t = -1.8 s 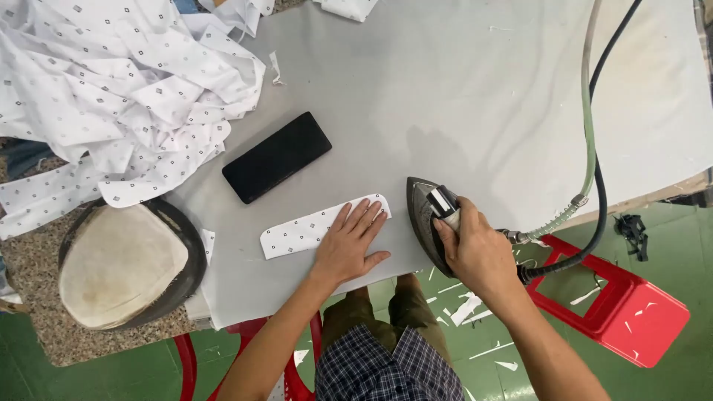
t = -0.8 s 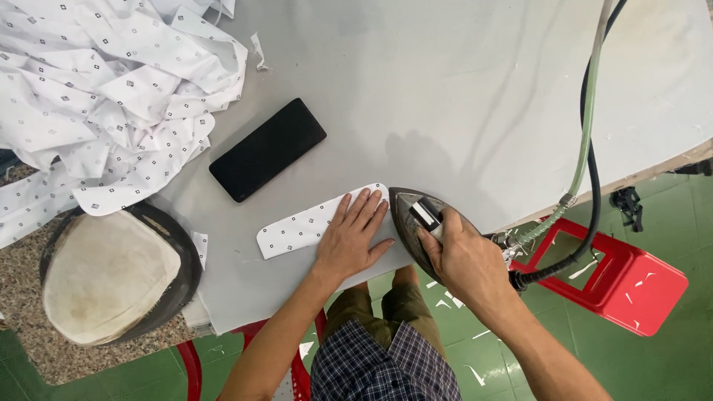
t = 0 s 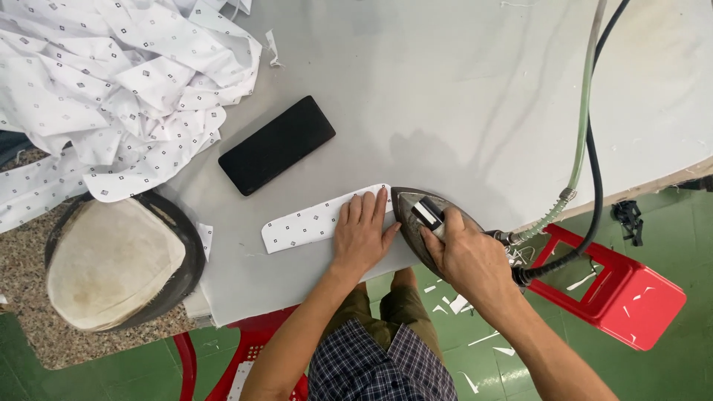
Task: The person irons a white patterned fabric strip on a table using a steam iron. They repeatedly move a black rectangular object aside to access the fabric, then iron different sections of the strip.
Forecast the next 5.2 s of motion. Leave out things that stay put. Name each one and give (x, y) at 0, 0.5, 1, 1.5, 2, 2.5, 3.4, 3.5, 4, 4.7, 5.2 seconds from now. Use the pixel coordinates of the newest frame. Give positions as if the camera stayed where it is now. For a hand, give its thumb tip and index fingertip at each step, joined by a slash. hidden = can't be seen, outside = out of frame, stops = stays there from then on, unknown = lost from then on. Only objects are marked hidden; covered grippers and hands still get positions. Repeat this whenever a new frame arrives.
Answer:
steam iron: (435, 234) (421, 201) (409, 186) (402, 186) (407, 197) (402, 193) (403, 191) (400, 189) (375, 192) (380, 193) (372, 196)
black rectangular block: (277, 145) (277, 145) (277, 145) (277, 145) (277, 145) (278, 144) (378, 66) stops
left hand: (401, 223)/(385, 189) (400, 224)/(385, 192) (404, 234)/(382, 203) (400, 231)/(382, 206) (317, 251)/(285, 235) (299, 173)/(272, 142) (330, 243)/(297, 223) (321, 249)/(284, 234) (316, 247)/(280, 237) (313, 247)/(270, 241) (314, 245)/(270, 240)
right hand: (427, 233)/(448, 219) (418, 194)/(444, 182) (443, 233)/(439, 197) (378, 183)/(408, 159) (381, 203)/(404, 180) (374, 213)/(393, 187) (379, 214)/(377, 180) (370, 210)/(383, 176) (360, 214)/(370, 182) (363, 215)/(363, 190) (356, 218)/(359, 192)

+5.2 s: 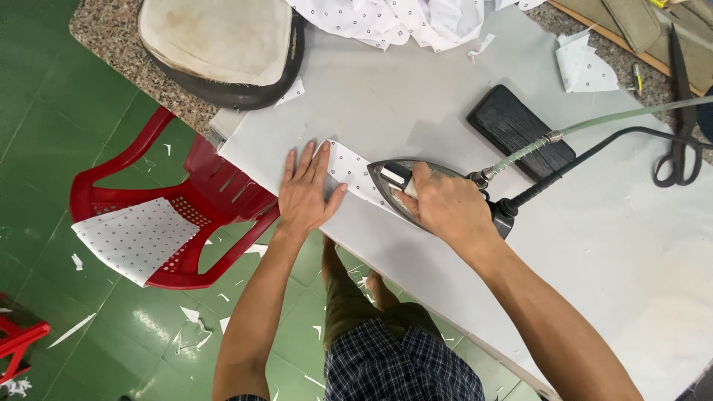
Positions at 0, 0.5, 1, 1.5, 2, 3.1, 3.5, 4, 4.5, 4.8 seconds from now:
steam iron: (432, 198) (454, 218) (478, 242) (486, 252) (525, 282) (555, 274) (555, 271) (557, 274) (556, 273) (548, 272)
white patterned fabric strip: (365, 179) (365, 179) (365, 179) (365, 179) (365, 179) (365, 179) (363, 203) (448, 239) (402, 201) (417, 200)
black rectangular block: (520, 135) (520, 135) (520, 135) (520, 135) (520, 135) (432, 145) (441, 81) stops
left hand: (345, 183)/(328, 144) (344, 183)/(334, 147) (343, 182)/(332, 147) (342, 183)/(330, 147) (478, 165)/(501, 118) (417, 164)/(443, 150) (389, 209)/(391, 185) (448, 212)/(442, 209) (340, 217)/(333, 234) (427, 238)/(443, 218)
right hand: (405, 198)/(426, 186) (431, 216)/(450, 202) (454, 246)/(471, 230) (460, 254)/(478, 238) (508, 283)/(541, 265) (550, 261)/(584, 259) (553, 258)/(584, 255) (552, 257)/(586, 255) (553, 256)/(584, 252) (556, 258)/(576, 255)

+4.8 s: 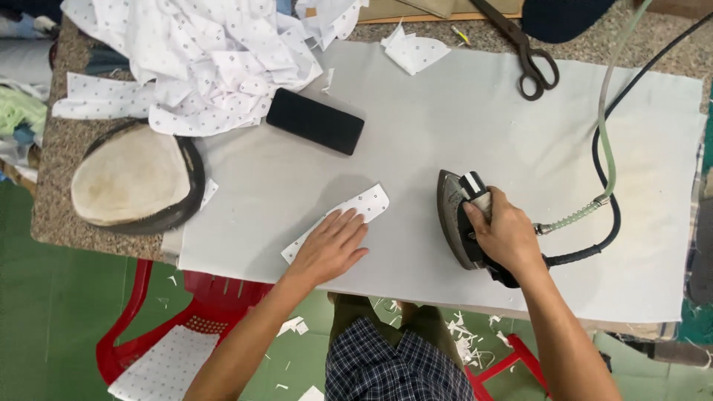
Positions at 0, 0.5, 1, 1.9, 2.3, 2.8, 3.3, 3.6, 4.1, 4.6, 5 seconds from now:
steam iron: (474, 222) (468, 218) (463, 204) (365, 219) (357, 212) (365, 211) (361, 206) (345, 194) (333, 189) stops
white patterned fabric strip: (336, 223) (316, 227) (352, 248) stops
left hand: (368, 247)/(369, 225) (336, 219)/(319, 192) (350, 240)/(323, 219) (348, 242)/(326, 212) (343, 240)/(323, 211) (342, 226)/(322, 210) (349, 224)/(322, 205) (349, 224)/(323, 206) (346, 225)/(323, 208) stops
right hand: (467, 208)/(490, 194) (460, 203)/(487, 192) (449, 189)/(473, 169) (346, 218)/(369, 198) (345, 212)/(365, 195) (348, 215)/(368, 199) (346, 212)/(368, 194) (328, 195)/(350, 178) (315, 191)/(332, 169) (318, 194)/(332, 172) (315, 196)/(327, 173)

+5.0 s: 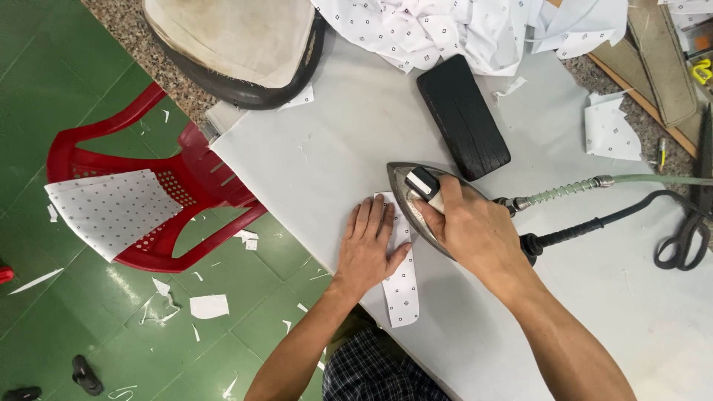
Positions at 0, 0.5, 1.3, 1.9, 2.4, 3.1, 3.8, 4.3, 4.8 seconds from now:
steam iron: (441, 212) (437, 213) (426, 217) (435, 216) (433, 215) (426, 218) (414, 206) stops
black rectangular block: (463, 117) (463, 117) (463, 117) (463, 117) (470, 138) (238, 11) (232, 1) outside (240, 29)
left hand: (411, 243)/(392, 205) (404, 243)/(388, 211) (460, 263)/(437, 256) (442, 111)/(466, 81) (441, 150)/(502, 134) (257, 44)/outside (248, 39)/outside (246, 30)/outside (261, 66)/(234, 14)
right hand: (420, 205)/(445, 188) (410, 219)/(431, 192) (387, 221)/(417, 207) (392, 213)/(415, 205) (392, 218)/(411, 201) (387, 214)/(416, 201) (380, 187)/(410, 192) (384, 194)/(412, 199) (379, 187)/(408, 192)

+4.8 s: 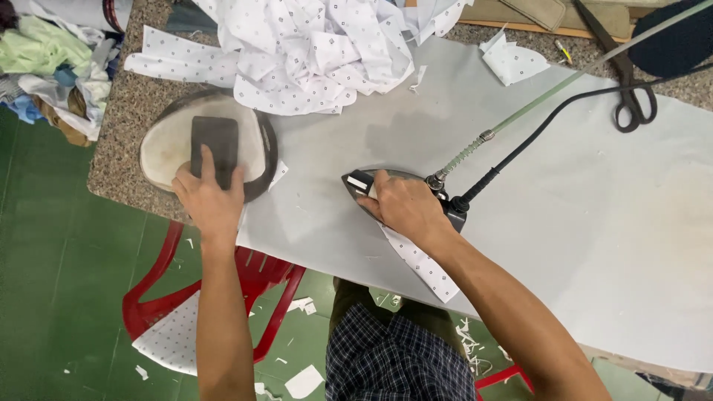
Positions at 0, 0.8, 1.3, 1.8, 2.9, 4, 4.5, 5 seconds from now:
steam iron: (399, 202) (513, 262) (577, 236) (578, 237) (454, 231) (430, 223) (431, 224) (409, 218)
white patterned fabric strip: (416, 254) (416, 254) (416, 254) (416, 254) (397, 238) stops
black rectangular block: (214, 154) (402, 203) (408, 223) (336, 129) (336, 129) (336, 129) (336, 127) (303, 228)
left hand: (239, 168)/(205, 148) (397, 223)/(425, 204) (384, 229)/(431, 227) (388, 186)/(392, 171) (415, 279)/(411, 245) (357, 162)/(350, 134) (360, 140)/(347, 110) (313, 232)/(287, 215)
right hand: (364, 201)/(387, 192) (479, 270)/(504, 256) (576, 289)/(603, 252) (597, 278)/(603, 249) (435, 230)/(446, 205) (409, 229)/(416, 201) (413, 228)/(432, 210) (385, 219)/(407, 209)

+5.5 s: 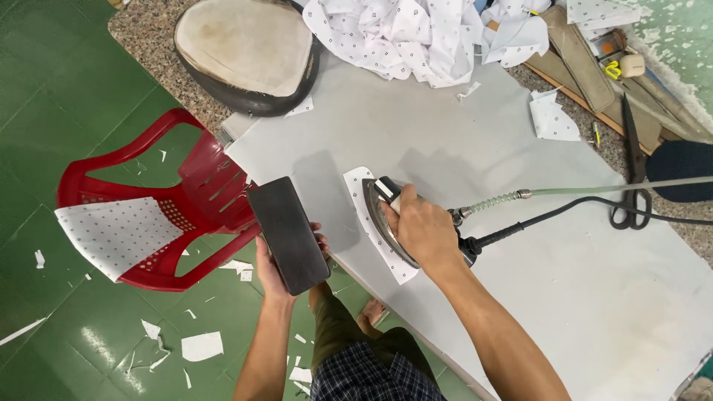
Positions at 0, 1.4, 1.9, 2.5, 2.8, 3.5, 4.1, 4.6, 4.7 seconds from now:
steam iron: (410, 223) (403, 213) (472, 286) (540, 271) (541, 274) (541, 274) (541, 274) (540, 268) (525, 264)
white patterned fabric strip: (377, 226) (377, 226) (377, 226) (377, 226) (377, 226) (385, 236) (383, 249) stops
black rectangular block: (289, 235) (308, 136) (388, 203) (390, 219) (403, 171) (330, 130) stops
left hand: (259, 237)/(312, 223) (307, 158)/(300, 116) (379, 225)/(412, 212) (376, 236)/(414, 228) (396, 194)/(427, 167) (343, 150)/(349, 123) (398, 261)/(409, 224) (417, 229)/(416, 203) (416, 229)/(416, 202)
right hand: (385, 207)/(407, 209) (382, 206)/(399, 201) (446, 293)/(464, 277) (549, 310)/(559, 293) (485, 284)/(511, 274) (367, 294)/(387, 264) (522, 318)/(585, 306) (546, 259)/(559, 252) (529, 257)/(540, 257)

